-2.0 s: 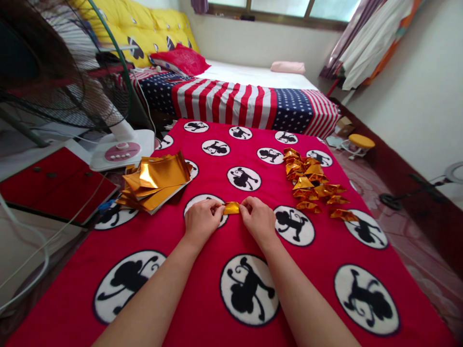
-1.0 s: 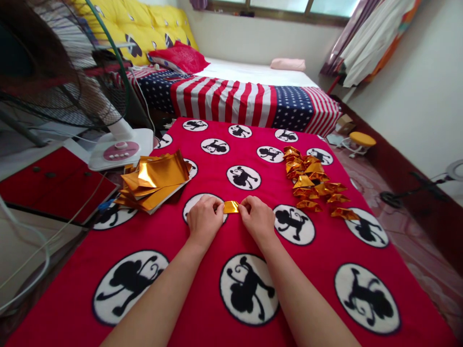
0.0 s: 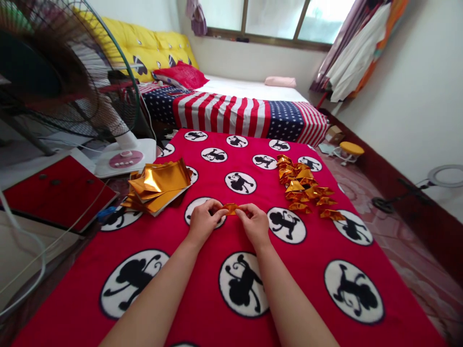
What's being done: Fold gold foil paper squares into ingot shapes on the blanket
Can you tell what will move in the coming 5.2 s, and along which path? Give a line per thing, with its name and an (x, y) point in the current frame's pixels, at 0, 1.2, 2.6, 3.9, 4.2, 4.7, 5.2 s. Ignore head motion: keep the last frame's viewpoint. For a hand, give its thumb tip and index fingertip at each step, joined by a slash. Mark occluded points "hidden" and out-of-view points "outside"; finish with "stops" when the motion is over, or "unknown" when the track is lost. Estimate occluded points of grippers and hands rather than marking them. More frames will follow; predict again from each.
left hand: (227, 211)/(223, 211) (227, 211)/(227, 212) (225, 209)/(219, 222) (224, 207)/(223, 220) (226, 209)/(224, 222) (228, 213)/(229, 207) (226, 208)/(227, 207)
right hand: (237, 209)/(237, 210) (234, 211)/(232, 213) (234, 212)/(234, 216) (237, 210)/(236, 218) (237, 210)/(237, 220) (238, 207)/(236, 206) (236, 209)/(233, 207)

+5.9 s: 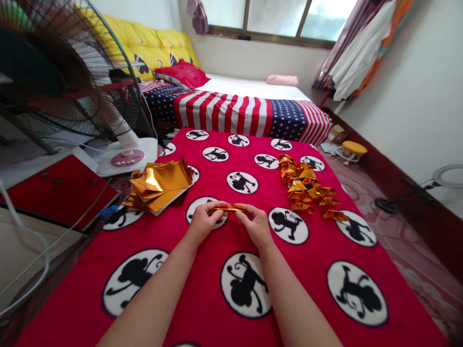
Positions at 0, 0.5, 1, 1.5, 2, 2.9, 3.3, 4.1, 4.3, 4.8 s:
left hand: (225, 211)/(228, 205) (221, 210)/(229, 208) (220, 211)/(226, 208) (222, 210)/(220, 216) stops
right hand: (236, 212)/(233, 206) (240, 213)/(235, 210) (243, 211)/(236, 212) (242, 213)/(235, 213) (242, 214)/(235, 212) (243, 214)/(237, 211) (243, 214)/(237, 216) (242, 215)/(237, 218) (241, 214)/(237, 219) (243, 211)/(243, 219)

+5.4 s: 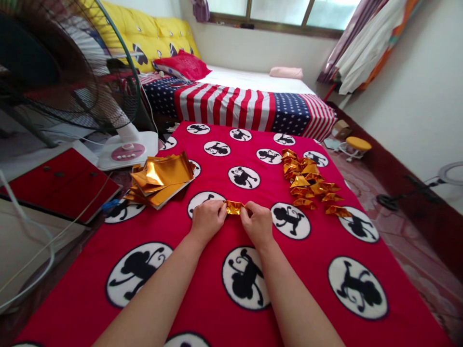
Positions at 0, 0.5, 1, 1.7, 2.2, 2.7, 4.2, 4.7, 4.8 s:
right hand: (244, 208)/(245, 216) (241, 207)/(245, 218) (243, 205)/(245, 217) (241, 204)/(240, 214) (243, 204)/(241, 216) (243, 204)/(242, 216) (246, 203)/(242, 202) (244, 204)/(239, 206) (245, 204)/(240, 206)

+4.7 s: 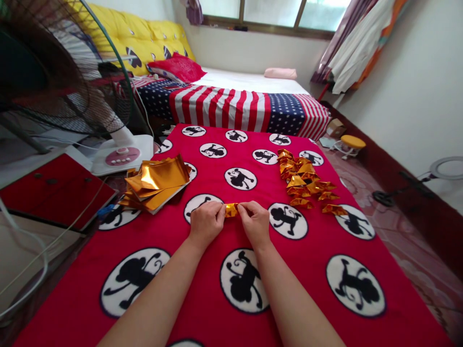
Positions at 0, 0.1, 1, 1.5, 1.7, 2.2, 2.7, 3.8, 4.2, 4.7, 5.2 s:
gold foil paper ingot: (231, 210) (231, 210) (236, 199) (239, 206) (235, 202) (242, 198) (251, 196) (264, 155) (267, 156) stops
left hand: (224, 206)/(223, 213) (225, 207)/(223, 214) (226, 208)/(226, 201) (234, 213)/(231, 202) (229, 206)/(227, 199) (229, 206)/(229, 204) (231, 209)/(229, 205) (255, 157)/(252, 160) (260, 157)/(256, 159) (266, 155)/(261, 154) (261, 179)/(258, 168)
right hand: (241, 205)/(236, 208) (241, 205)/(236, 208) (247, 203)/(249, 203) (249, 204)/(249, 203) (246, 205)/(243, 203) (255, 200)/(252, 199) (263, 199)/(261, 196) (264, 198)/(266, 198) (270, 178)/(268, 177) (269, 177)/(265, 176) (267, 177)/(263, 176)

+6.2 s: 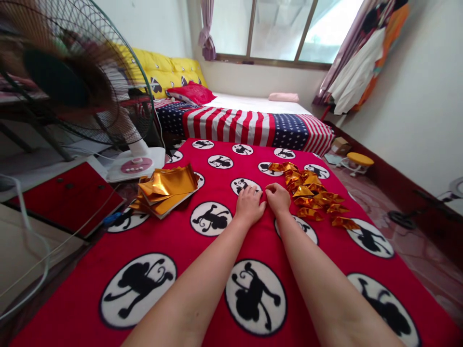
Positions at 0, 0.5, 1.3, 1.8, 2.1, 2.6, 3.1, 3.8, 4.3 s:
gold foil square with white back: (172, 181) (172, 181) (170, 183) (174, 185) (175, 185) (175, 184) (181, 184) (247, 187) (243, 199)
left hand: (265, 203)/(263, 192) (194, 172)/(176, 157) (187, 182)/(183, 177) (185, 182)/(182, 183) (189, 185)/(186, 183) (188, 184)/(187, 178) (188, 187)/(189, 181) (236, 195)/(234, 193) (236, 207)/(233, 204)
right hand: (269, 190)/(266, 189) (264, 194)/(261, 192) (264, 194)/(261, 192) (264, 194)/(261, 192) (264, 195)/(261, 192) (264, 194)/(261, 193) (265, 195)/(261, 193) (262, 198)/(261, 190) (258, 212)/(249, 204)

